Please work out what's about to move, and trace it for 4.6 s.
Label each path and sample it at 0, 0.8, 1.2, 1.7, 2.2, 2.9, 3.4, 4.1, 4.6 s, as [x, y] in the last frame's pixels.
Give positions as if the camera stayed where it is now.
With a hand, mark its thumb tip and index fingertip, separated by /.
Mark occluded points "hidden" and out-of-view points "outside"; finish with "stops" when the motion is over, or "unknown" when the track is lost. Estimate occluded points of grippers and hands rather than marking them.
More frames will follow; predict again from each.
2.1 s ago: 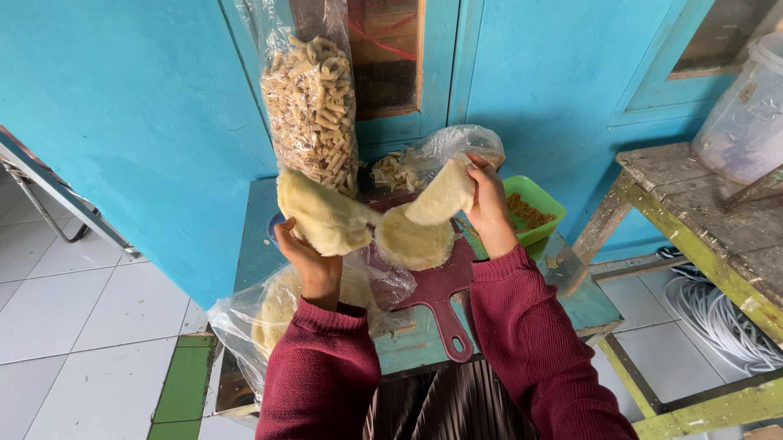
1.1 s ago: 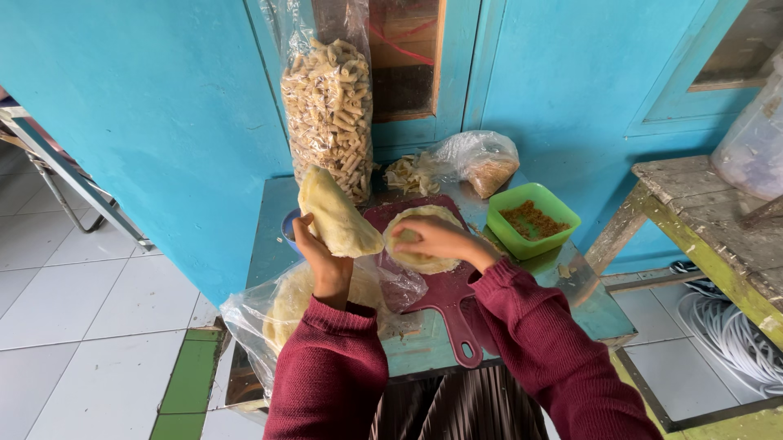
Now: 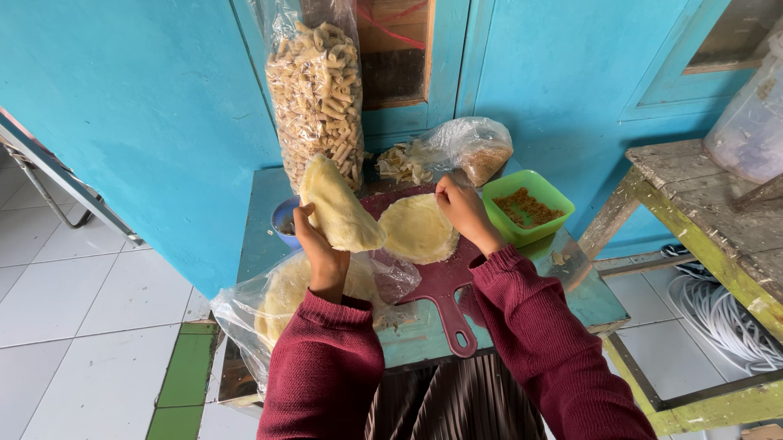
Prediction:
stack of thin round pastry wrappers: [336, 208] [373, 201] [386, 202] [393, 194] [383, 214] [375, 210] [350, 207] [326, 206] [333, 205]
single thin round pastry wrapper: hidden hidden hidden hidden hidden [407, 214] [408, 194] [443, 189] [420, 220]
left hand: [307, 206]/[321, 188] [360, 198]/[364, 192] [378, 205]/[381, 202] [394, 212]/[395, 210] [389, 210]/[377, 192] [376, 213]/[371, 192] [335, 204]/[332, 190] [308, 204]/[306, 195] [316, 201]/[313, 193]
right hand: [437, 194]/[441, 191] [398, 204]/[397, 192] [399, 202]/[398, 199] [422, 184]/[419, 187] [401, 208]/[404, 203] [413, 193]/[398, 196] [430, 180]/[422, 181] [441, 172]/[444, 171] [410, 182]/[413, 186]

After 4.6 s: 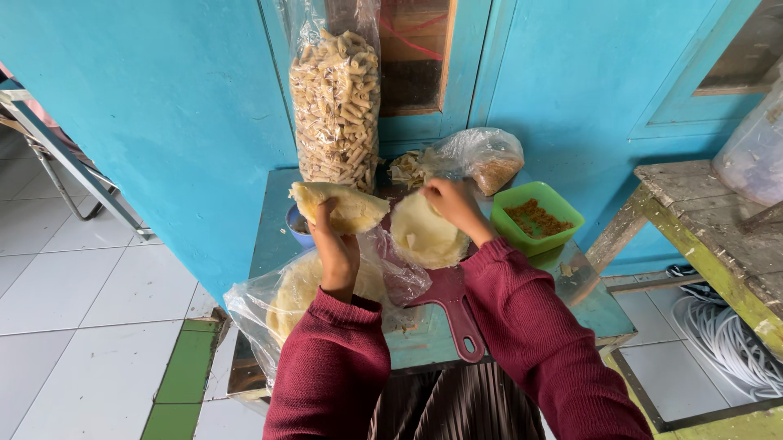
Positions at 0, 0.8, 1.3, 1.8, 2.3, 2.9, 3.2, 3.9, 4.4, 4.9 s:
stack of thin round pastry wrappers: [343, 208] [353, 211] [351, 212] [355, 212] [356, 212] [356, 212] [354, 212] [381, 201] [393, 210] [399, 216]
left hand: [327, 203]/[324, 195] [340, 205]/[334, 194] [339, 205]/[335, 194] [341, 205]/[337, 195] [343, 205]/[337, 193] [342, 205]/[338, 193] [342, 205]/[338, 194] [369, 202]/[375, 191] [388, 210]/[390, 198] [384, 208]/[387, 200]
right hand: [419, 190]/[422, 193] [451, 229]/[442, 191] [449, 221]/[452, 200] [398, 226]/[407, 224] [401, 222]/[396, 213] [406, 227]/[423, 244] [402, 223]/[398, 235] [383, 218]/[397, 197] [409, 191]/[411, 188] [417, 196]/[423, 188]

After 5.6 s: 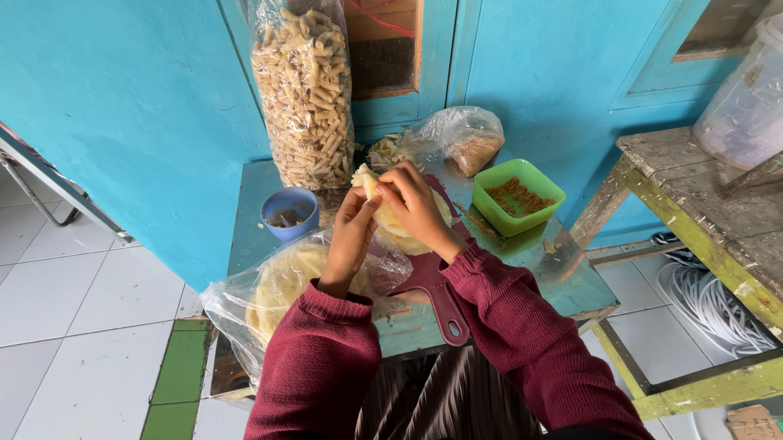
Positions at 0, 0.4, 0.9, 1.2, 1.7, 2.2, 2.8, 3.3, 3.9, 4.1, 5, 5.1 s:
stack of thin round pastry wrappers: [377, 198] [387, 205] [385, 220] [369, 218] [353, 215] [336, 223] [343, 227] stops
single thin round pastry wrapper: hidden hidden [398, 187] [412, 191] [436, 174] [424, 186] [410, 219] stops
left hand: [373, 199]/[376, 191] [373, 204]/[376, 193] [364, 208]/[368, 188] [331, 201]/[342, 183] [310, 198]/[324, 183] [305, 195]/[317, 186] [316, 197]/[325, 186] stops
right hand: [380, 186]/[384, 180] [402, 166]/[399, 171] [389, 177]/[394, 182] [420, 152]/[426, 167] [463, 128]/[455, 140] [432, 152]/[432, 150] [382, 204]/[390, 193] [405, 176]/[398, 182] [389, 213]/[383, 220] [404, 200]/[401, 204] [438, 216]/[446, 219] [438, 217]/[447, 220]

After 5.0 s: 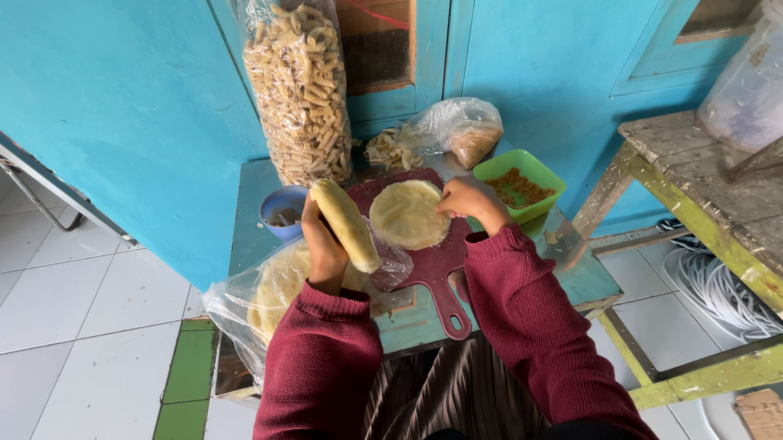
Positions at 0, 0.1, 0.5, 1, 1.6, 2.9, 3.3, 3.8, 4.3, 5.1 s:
stack of thin round pastry wrappers: [345, 225] [345, 225] [346, 224] [345, 224] [371, 203] [357, 176] [366, 188] [370, 183] [373, 191] [373, 190]
left hand: [316, 196]/[329, 185] [318, 196]/[329, 185] [317, 195]/[329, 184] [315, 194]/[328, 185] [347, 192]/[348, 175] [367, 195]/[359, 168] [351, 189]/[353, 171] [384, 199]/[378, 190] [358, 187]/[360, 186] [375, 196]/[380, 189]
right hand: [439, 210]/[447, 212] [439, 211]/[449, 213] [438, 206]/[443, 203] [444, 202]/[444, 197] [393, 186]/[390, 176] [383, 192]/[385, 179] [385, 206]/[388, 196] [385, 199]/[387, 193] [375, 217]/[376, 175] [397, 193]/[398, 185]

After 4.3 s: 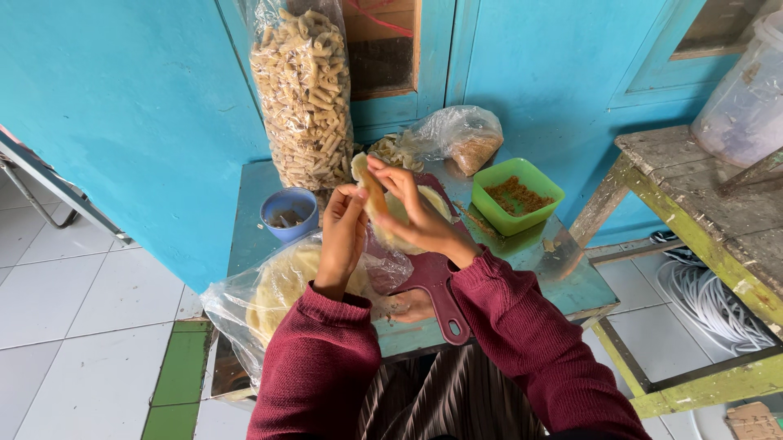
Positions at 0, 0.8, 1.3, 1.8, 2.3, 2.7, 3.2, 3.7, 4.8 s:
stack of thin round pastry wrappers: [373, 196] [373, 194] [371, 195] [368, 198] [374, 199] [368, 199] [374, 201] [367, 203] [330, 211]
single thin round pastry wrapper: hidden hidden hidden hidden hidden hidden [399, 197] [401, 199] [422, 184]
left hand: [358, 191]/[360, 190] [375, 201]/[380, 194] [377, 203]/[378, 193] [380, 204]/[383, 197] [375, 206]/[378, 192] [364, 201]/[369, 187] [363, 199]/[371, 186] [361, 199]/[354, 192] [290, 198]/[312, 184]
right hand: [374, 221]/[376, 179] [397, 198]/[398, 190] [387, 201]/[392, 191] [391, 198]/[391, 190] [402, 180]/[400, 179] [393, 201]/[393, 192] [398, 181]/[400, 177] [410, 181]/[407, 178] [433, 147]/[436, 151]

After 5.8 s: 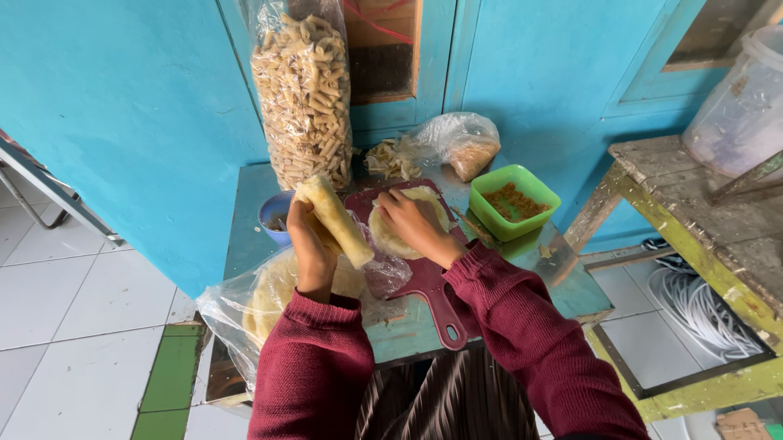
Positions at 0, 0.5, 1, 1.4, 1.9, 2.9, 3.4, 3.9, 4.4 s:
stack of thin round pastry wrappers: [333, 219] [335, 220] [350, 210] [374, 205] [377, 201] [369, 198] [385, 199] [388, 212] [390, 214]
left hand: [305, 200]/[320, 186] [307, 201]/[322, 187] [331, 193]/[337, 181] [355, 201]/[363, 185] [372, 203]/[379, 195] [375, 201]/[376, 200] [390, 212]/[388, 209] [370, 206]/[372, 208] [371, 205]/[374, 208]
right hand: [381, 210]/[388, 207] [381, 204]/[389, 207] [424, 193]/[427, 189] [390, 199]/[386, 195] [392, 193]/[387, 186] [390, 195]/[395, 188] [411, 184]/[407, 179] [405, 189]/[401, 188] [401, 176]/[388, 193]

